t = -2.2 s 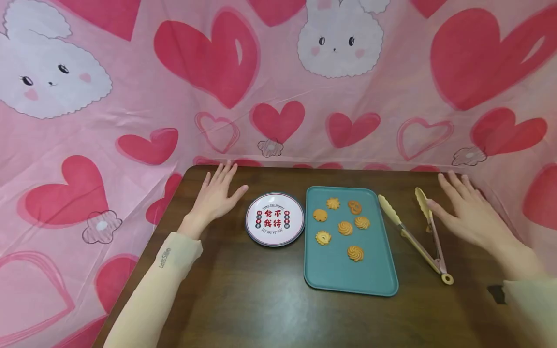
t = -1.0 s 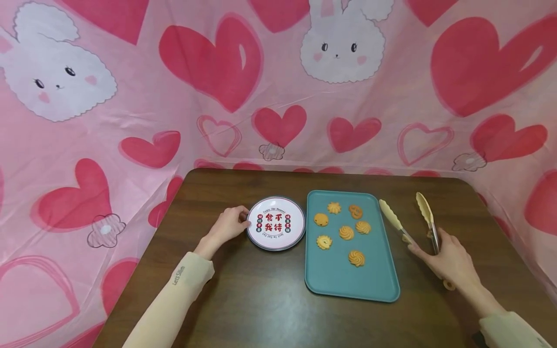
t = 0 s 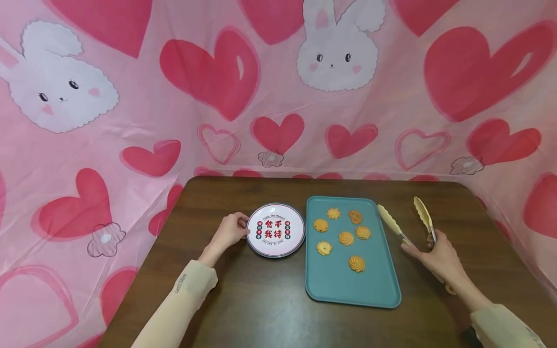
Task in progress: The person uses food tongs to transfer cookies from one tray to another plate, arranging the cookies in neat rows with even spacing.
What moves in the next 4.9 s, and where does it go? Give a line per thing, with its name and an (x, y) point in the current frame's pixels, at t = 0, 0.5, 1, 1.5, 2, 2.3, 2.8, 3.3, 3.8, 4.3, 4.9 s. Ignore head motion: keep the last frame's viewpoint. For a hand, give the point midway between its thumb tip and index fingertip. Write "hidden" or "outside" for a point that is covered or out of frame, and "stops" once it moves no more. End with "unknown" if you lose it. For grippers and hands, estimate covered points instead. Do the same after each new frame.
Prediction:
yellow-tipped metal tongs: (419, 245) (421, 239) (415, 232) (407, 239) (404, 244) (403, 243) (403, 242) (403, 241) (396, 231) (371, 221) (336, 213)
round ridged butter cookie: (363, 233) (363, 233) (363, 233) (363, 233) (363, 233) (363, 233) (362, 231) (363, 231) (356, 222) (334, 214) (302, 209)
right hand: (422, 242) (425, 241) (418, 231) (411, 241) (405, 247) (406, 247) (405, 246) (406, 245) (398, 235) (373, 224) (339, 216)

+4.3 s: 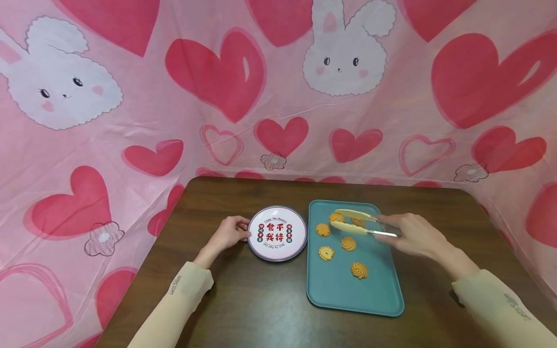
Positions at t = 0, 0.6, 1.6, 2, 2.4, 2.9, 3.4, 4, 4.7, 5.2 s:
yellow-tipped metal tongs: (375, 226) (340, 218) (307, 215) (302, 217) (301, 218) (301, 218) (302, 219) (324, 212) (368, 216) (384, 227)
round ridged butter cookie: (337, 218) (305, 213) (275, 214) (271, 215) stops
right hand: (377, 230) (342, 220) (306, 218) (301, 219) (299, 219) (299, 220) (301, 220) (325, 214) (373, 217) (389, 228)

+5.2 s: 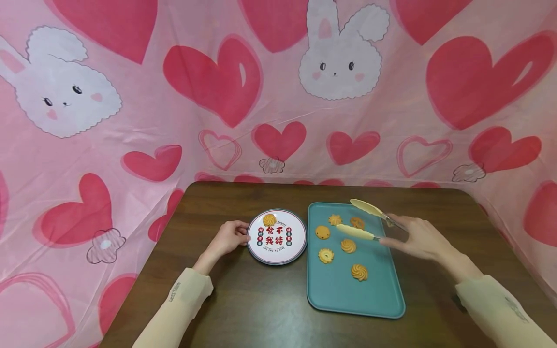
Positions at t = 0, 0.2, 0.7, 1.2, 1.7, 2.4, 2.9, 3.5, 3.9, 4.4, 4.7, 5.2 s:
yellow-tipped metal tongs: (383, 228) (386, 231) (391, 235) (391, 236) (390, 235) (390, 235) (385, 227) (368, 217) (355, 215) (341, 216) (333, 216) (322, 218)
pretzel-shaped cookie: (357, 223) (357, 223) (357, 223) (357, 223) (357, 223) (356, 222) (351, 214) (334, 207) (322, 207) (308, 210) (300, 211) (291, 217)
right hand: (388, 229) (392, 232) (397, 237) (395, 240) (395, 238) (395, 238) (389, 230) (371, 220) (357, 218) (342, 218) (334, 218) (321, 223)

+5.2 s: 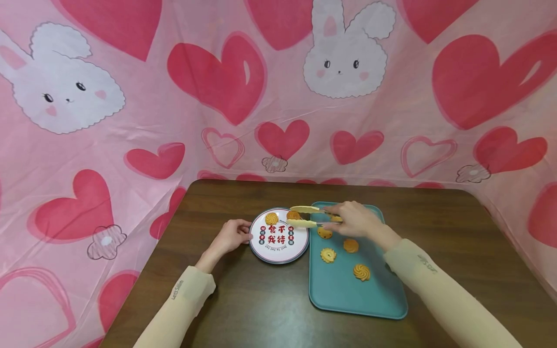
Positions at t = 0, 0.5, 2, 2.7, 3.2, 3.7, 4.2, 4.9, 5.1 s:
yellow-tipped metal tongs: (325, 217) (319, 219) (317, 219) (318, 220) (333, 215) (351, 215) (362, 221) (371, 228) (371, 228)
right hand: (323, 222) (318, 223) (316, 223) (317, 224) (335, 216) (353, 217) (365, 224) (374, 230) (374, 231)

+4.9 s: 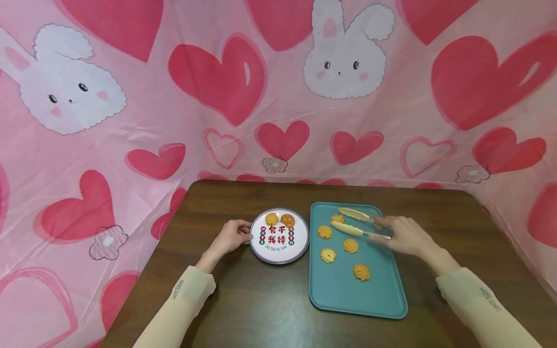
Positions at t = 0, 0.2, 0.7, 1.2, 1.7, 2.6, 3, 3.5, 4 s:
yellow-tipped metal tongs: (371, 228) (371, 228) (371, 229) (371, 228) (364, 221) (336, 215) (320, 218) (306, 221) (295, 228)
star-shaped butter cookie: (338, 219) (338, 219) (338, 219) (338, 218) (330, 214) (303, 211) (289, 214) (273, 218) (263, 227)
right hand: (374, 230) (374, 231) (373, 233) (373, 231) (367, 226) (340, 219) (323, 221) (306, 225) (295, 231)

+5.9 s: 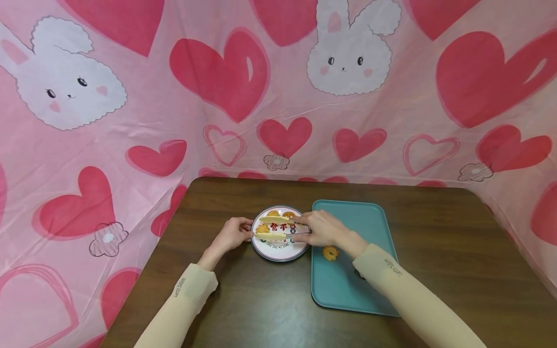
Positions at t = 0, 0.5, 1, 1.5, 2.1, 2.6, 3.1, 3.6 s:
yellow-tipped metal tongs: (293, 229) (298, 226) (322, 221) (347, 227) (370, 240) (382, 250) (386, 253) (386, 253)
right hand: (292, 233) (300, 229) (326, 224) (351, 231) (375, 244) (387, 254) stops

